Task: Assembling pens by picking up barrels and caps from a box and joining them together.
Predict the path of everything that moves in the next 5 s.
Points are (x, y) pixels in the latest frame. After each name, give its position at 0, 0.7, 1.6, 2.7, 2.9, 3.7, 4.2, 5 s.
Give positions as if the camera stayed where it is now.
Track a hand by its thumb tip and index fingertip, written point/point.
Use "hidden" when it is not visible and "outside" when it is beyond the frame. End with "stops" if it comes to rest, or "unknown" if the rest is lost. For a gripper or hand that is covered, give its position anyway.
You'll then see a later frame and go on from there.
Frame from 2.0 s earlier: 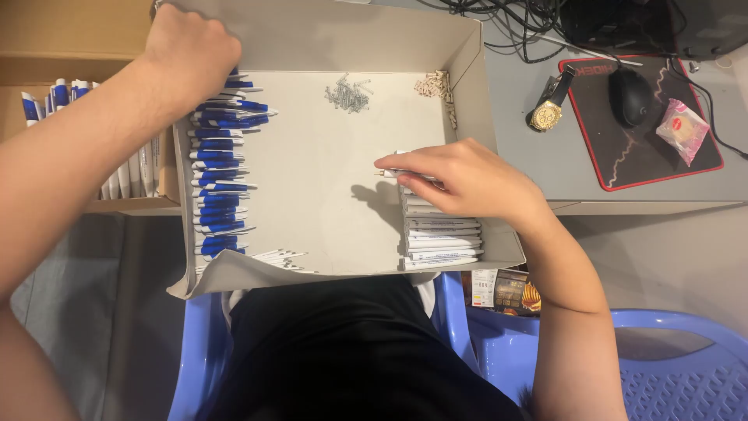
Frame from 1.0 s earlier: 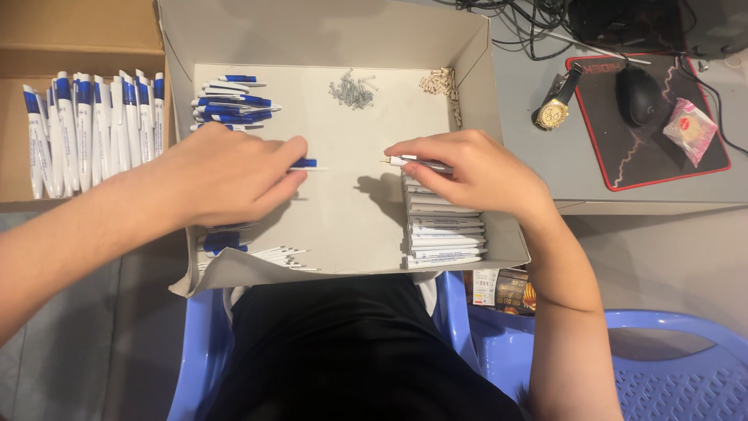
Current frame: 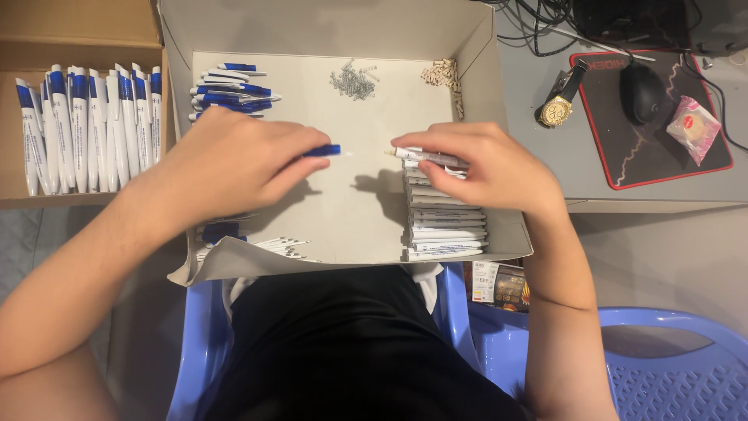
white pen barrel: (435, 158) (431, 175) (425, 183) (425, 184) (426, 184) (375, 176) (382, 177) (383, 175)
blue pen cap with white clip: (321, 151) (351, 175) (362, 183) (368, 184) (368, 183) (307, 178) (315, 180) (317, 178)
left hand: (323, 160)/(319, 153) (348, 181)/(337, 176) (359, 189)/(351, 185) (368, 188)/(366, 186) (366, 190)/(380, 179) (316, 189)/(332, 175) (323, 189)/(345, 171) (329, 189)/(349, 166)
right hand: (423, 162)/(397, 147) (417, 179)/(393, 164) (409, 188)/(384, 173) (408, 191)/(383, 150) (407, 187)/(383, 141) (431, 184)/(420, 172) (427, 179)/(418, 180) (425, 172)/(419, 185)

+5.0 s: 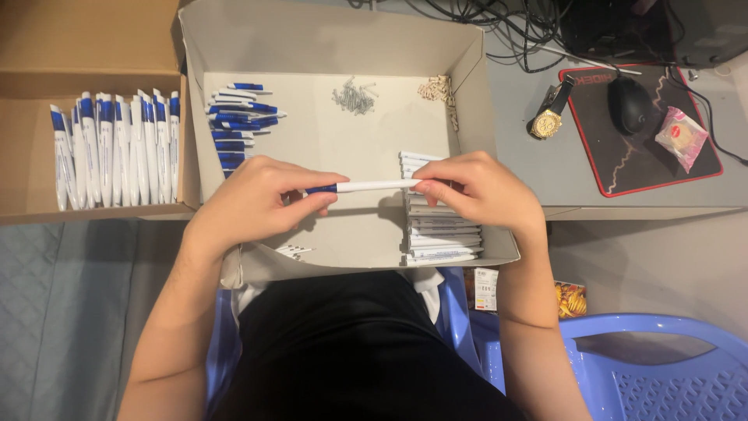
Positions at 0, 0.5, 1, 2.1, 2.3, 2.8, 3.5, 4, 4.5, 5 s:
white pen barrel: (381, 185) (384, 175) (388, 159) (382, 138) stops
blue pen cap with white clip: (320, 188) (323, 179) (336, 165) (320, 132) (318, 132) (315, 144) stops
left hand: (331, 198)/(350, 177) (334, 189)/(351, 169) (341, 173)/(363, 152) (329, 144)/(351, 120) (331, 146)/(352, 123) (328, 155)/(346, 134) stops
right hand: (421, 181)/(415, 193) (426, 167)/(424, 186) (431, 147)/(425, 172) (421, 147)/(407, 142) (420, 143)/(402, 142) (414, 140)/(399, 143) (415, 142)/(411, 155) (417, 134)/(417, 160) (413, 124)/(421, 156) (416, 139)/(403, 141)

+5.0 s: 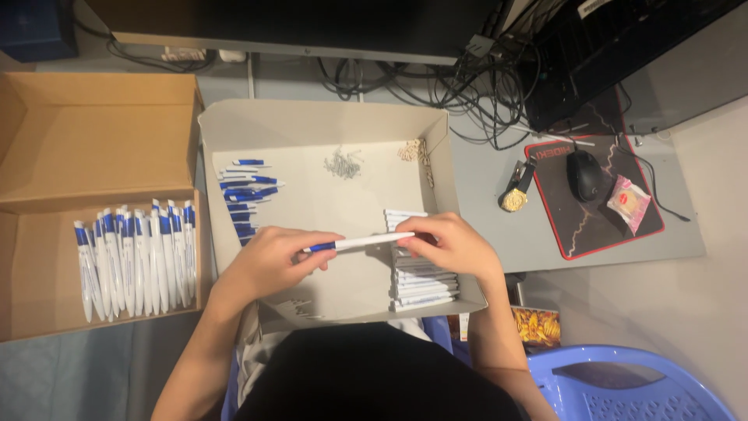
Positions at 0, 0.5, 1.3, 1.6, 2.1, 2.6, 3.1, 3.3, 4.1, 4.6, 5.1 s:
left hand: (331, 254)/(345, 238) (333, 254)/(346, 238) (333, 257)/(345, 244) (330, 251)/(338, 253) (333, 252)/(343, 250) (332, 252)/(344, 248) (332, 255)/(344, 248) (333, 255)/(344, 247) (336, 258)/(346, 245) (335, 260)/(345, 246) (332, 252)/(342, 251)
right hand: (404, 238)/(393, 240) (402, 237)/(394, 243) (404, 233)/(408, 252) (405, 238)/(399, 245) (404, 239)/(400, 248) (400, 240)/(407, 254) (398, 239)/(413, 258) (398, 239)/(414, 259) (402, 234)/(417, 264) (407, 229)/(409, 263) (402, 246)/(396, 248)

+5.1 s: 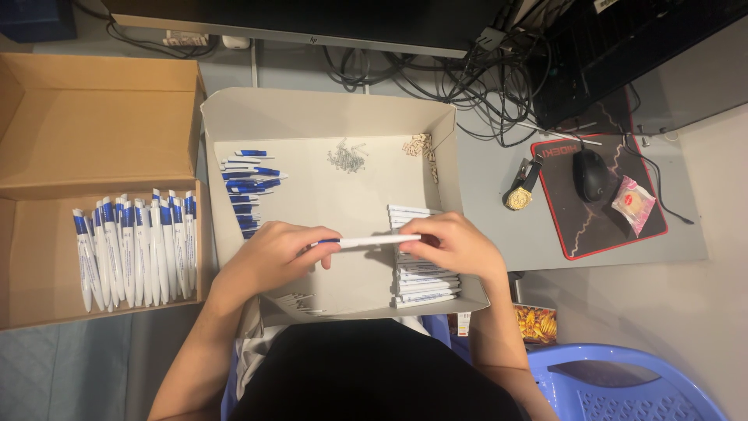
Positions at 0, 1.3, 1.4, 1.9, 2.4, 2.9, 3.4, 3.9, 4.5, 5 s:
right hand: (403, 243)/(398, 245) (403, 237)/(407, 254) (404, 237)/(406, 254) (404, 235)/(412, 258) (404, 239)/(390, 234) (399, 242)/(389, 237) (404, 245)/(393, 241) (404, 243)/(402, 253) (406, 241)/(422, 264) (407, 239)/(398, 243)

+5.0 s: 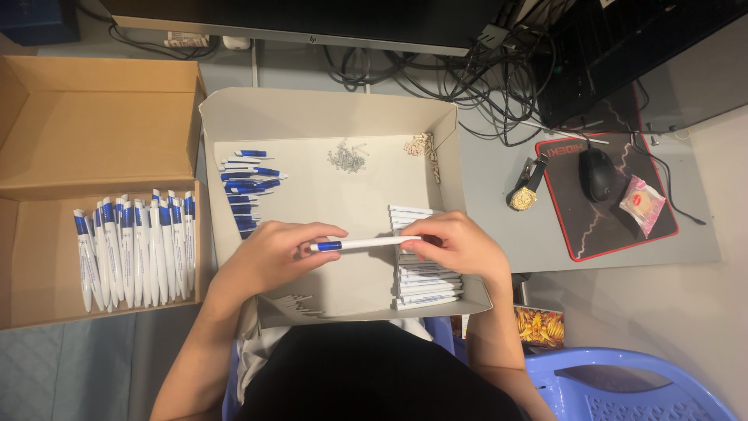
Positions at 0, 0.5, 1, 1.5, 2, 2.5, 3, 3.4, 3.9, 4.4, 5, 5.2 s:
white pen barrel: (380, 241) (380, 242) (380, 243) (379, 245) (376, 248) (375, 246) (379, 243) (378, 244) (378, 245) (375, 248) (272, 259) (150, 251)
blue pen cap with white clip: (327, 246) (332, 247) (331, 247) (332, 248) (331, 249) (328, 251) (335, 250) (336, 249) (331, 249) (331, 250) (240, 234) (94, 201)
left hand: (333, 257)/(345, 235) (331, 247)/(348, 238) (330, 252)/(343, 240) (331, 253)/(343, 239) (330, 254)/(344, 240) (334, 259)/(344, 239) (330, 246)/(347, 237) (331, 249)/(344, 235) (333, 253)/(344, 236) (334, 255)/(341, 239) (268, 239)/(270, 228) (119, 210)/(77, 186)
right hand: (406, 241)/(397, 245) (407, 241)/(398, 240) (404, 242)/(395, 244) (404, 243)/(402, 252) (405, 243)/(412, 262) (406, 239)/(399, 250) (407, 240)/(389, 233) (405, 242)/(391, 239) (404, 242)/(392, 241) (404, 244)/(397, 250) (404, 237)/(401, 249) (414, 233)/(401, 237)

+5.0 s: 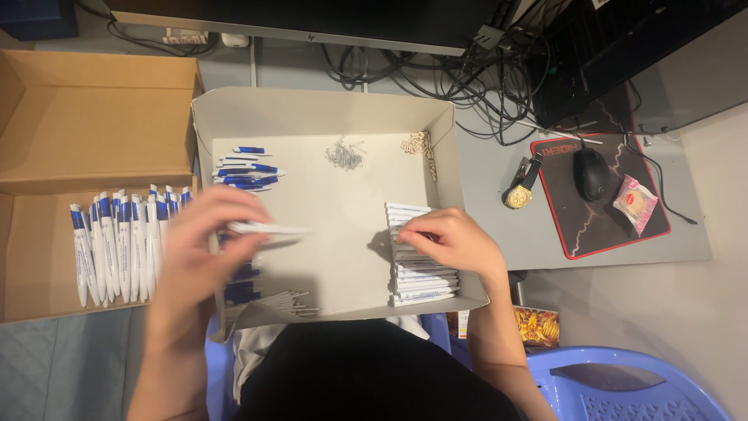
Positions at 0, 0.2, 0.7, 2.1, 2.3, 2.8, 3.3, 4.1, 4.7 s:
white pen barrel: (280, 229) (154, 237) (104, 257) (139, 257) stops
blue pen cap with white clip: (240, 228) (95, 193) (77, 197) (112, 200) stops
left hand: (268, 233)/(269, 222) (119, 203)/(77, 178) (90, 202)/(70, 192) (301, 289)/(294, 283) (295, 295)/(290, 290) (303, 287)/(295, 285) (332, 227)/(327, 223) (323, 148)/(331, 138) (323, 150)/(327, 141)

